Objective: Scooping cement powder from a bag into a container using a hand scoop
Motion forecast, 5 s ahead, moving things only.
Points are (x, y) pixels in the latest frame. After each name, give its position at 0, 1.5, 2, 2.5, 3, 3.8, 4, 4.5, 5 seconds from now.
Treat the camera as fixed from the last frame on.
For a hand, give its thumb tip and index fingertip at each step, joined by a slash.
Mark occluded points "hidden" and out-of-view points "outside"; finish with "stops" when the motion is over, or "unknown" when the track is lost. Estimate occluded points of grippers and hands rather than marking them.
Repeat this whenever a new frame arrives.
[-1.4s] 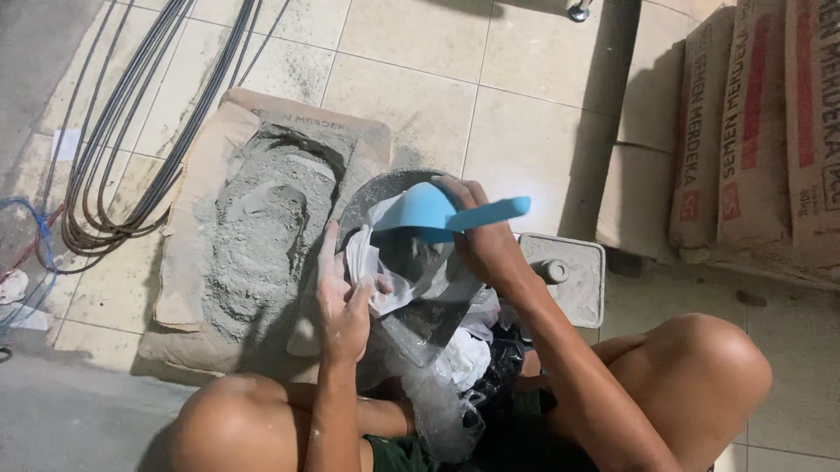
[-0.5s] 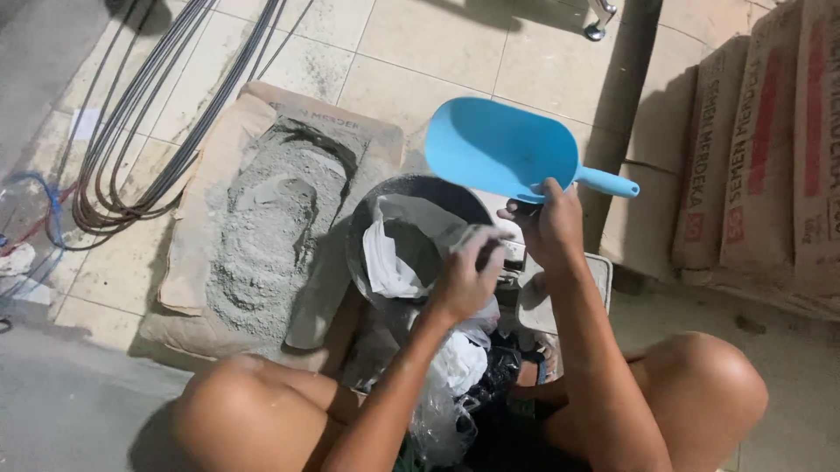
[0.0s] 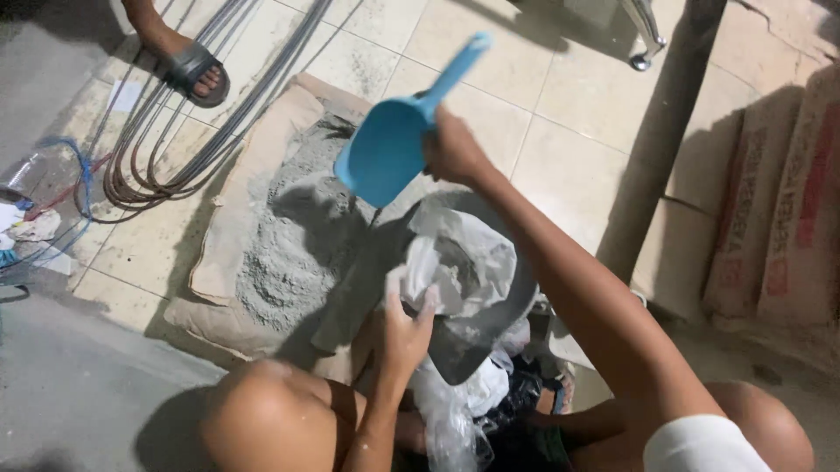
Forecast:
blue plastic hand scoop: (394, 144) (387, 154) (486, 186) (506, 218) (561, 201) (584, 215) (565, 225) (510, 260) (511, 242)
small white plastic bag: (459, 262) (452, 270) (462, 275) (459, 282) (458, 261) (450, 262) (462, 267) (462, 258) (456, 281)
left hand: (442, 286)/(410, 267) (417, 270)/(426, 281) (422, 271)/(426, 261) (428, 271)/(431, 261) (438, 256)/(397, 213) (463, 202)/(468, 186) (466, 205)/(461, 203) (431, 228)/(459, 235) (428, 214)/(423, 224)
right hand: (425, 139)/(419, 121) (418, 162)/(410, 164) (510, 212)/(507, 212) (515, 250)/(504, 244) (573, 245)/(559, 238) (604, 255)/(574, 253) (598, 248)/(563, 256) (540, 254)/(520, 270) (539, 265)/(514, 281)

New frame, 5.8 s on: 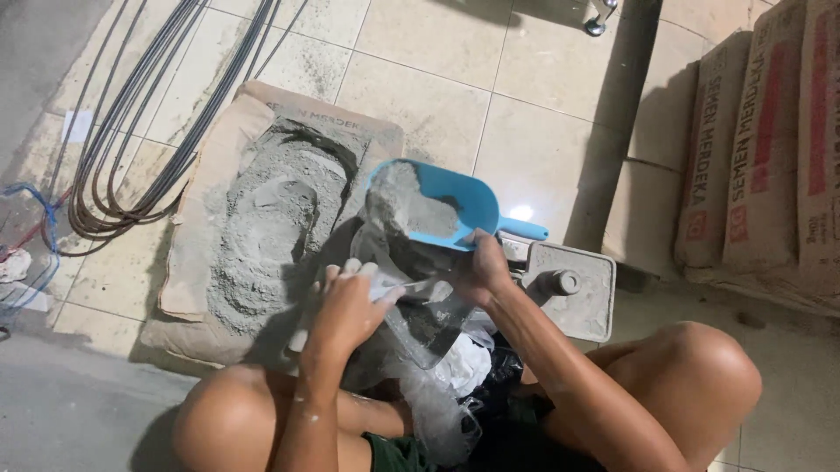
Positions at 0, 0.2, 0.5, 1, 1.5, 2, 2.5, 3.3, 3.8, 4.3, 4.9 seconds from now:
blue plastic hand scoop: (444, 206) (476, 191) (509, 180) (497, 215) (489, 218) (478, 223) (468, 224) (456, 196) (541, 143) (414, 124) (275, 155)
small white plastic bag: (407, 269) (414, 255) (420, 243) (413, 254) (416, 256) (413, 248) (420, 254) (416, 260) (429, 250) (415, 247) (415, 258)
left hand: (399, 294)/(375, 282) (391, 277)/(387, 291) (387, 257)/(365, 250) (372, 257)/(373, 265) (380, 251)/(387, 240) (376, 247)/(380, 231) (380, 252)/(386, 234) (386, 249)/(370, 225) (388, 255)/(369, 224) (408, 278)/(401, 255) (390, 313)/(386, 317)
right hand: (459, 233)/(454, 230) (493, 226)/(487, 218) (528, 213)/(506, 210) (528, 229)/(505, 234) (515, 236)/(512, 231) (502, 237)/(499, 233) (499, 240)/(487, 250) (464, 214)/(463, 215) (547, 186)/(536, 171) (437, 114)/(440, 118) (292, 147)/(277, 107)

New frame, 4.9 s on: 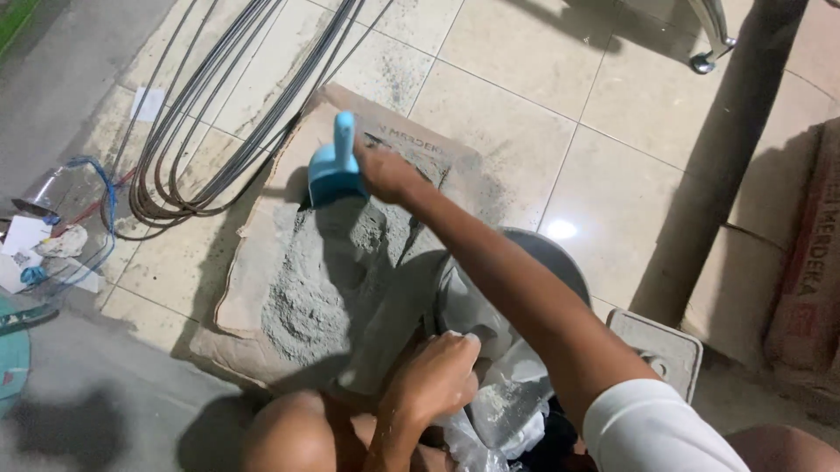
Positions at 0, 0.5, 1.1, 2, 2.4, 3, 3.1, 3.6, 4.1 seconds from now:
blue plastic hand scoop: (337, 170) (376, 185) (489, 172) (564, 253) (565, 259) (555, 278) (554, 277) (544, 291) (555, 294)
small white plastic bag: (483, 315) (492, 321) (503, 333) (507, 323) (487, 308) (491, 317) (490, 318) (494, 325) (498, 323)
left hand: (452, 374)/(447, 379) (472, 356)/(469, 352) (480, 349)/(461, 351) (478, 317)/(459, 328) (469, 289)/(442, 272) (457, 298)/(452, 282) (456, 298)/(454, 285) (456, 296)/(461, 291) (459, 301)/(465, 294)
right hand: (355, 163)/(347, 120) (398, 186)/(394, 201) (517, 214)/(510, 212) (577, 290)/(571, 285) (605, 282)/(594, 277) (593, 294)/(573, 287) (593, 296)/(572, 290) (574, 307)/(568, 323) (592, 308)/(574, 315)

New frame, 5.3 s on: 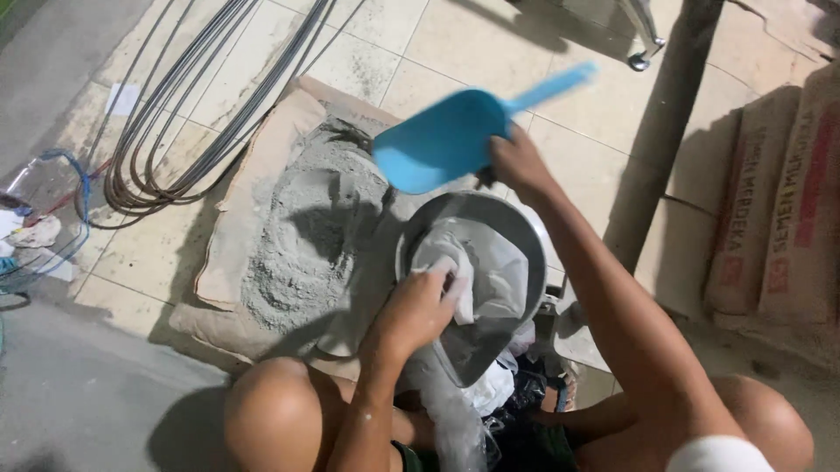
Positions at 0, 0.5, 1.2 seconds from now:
blue plastic hand scoop: (451, 138) (352, 149) (392, 144)
small white plastic bag: (467, 269) (449, 279) (455, 269)
left hand: (463, 280)/(454, 289) (436, 300)/(428, 299) (443, 286)/(435, 300)
right hand: (491, 139)/(483, 129) (362, 135)/(369, 128) (420, 159)/(418, 163)

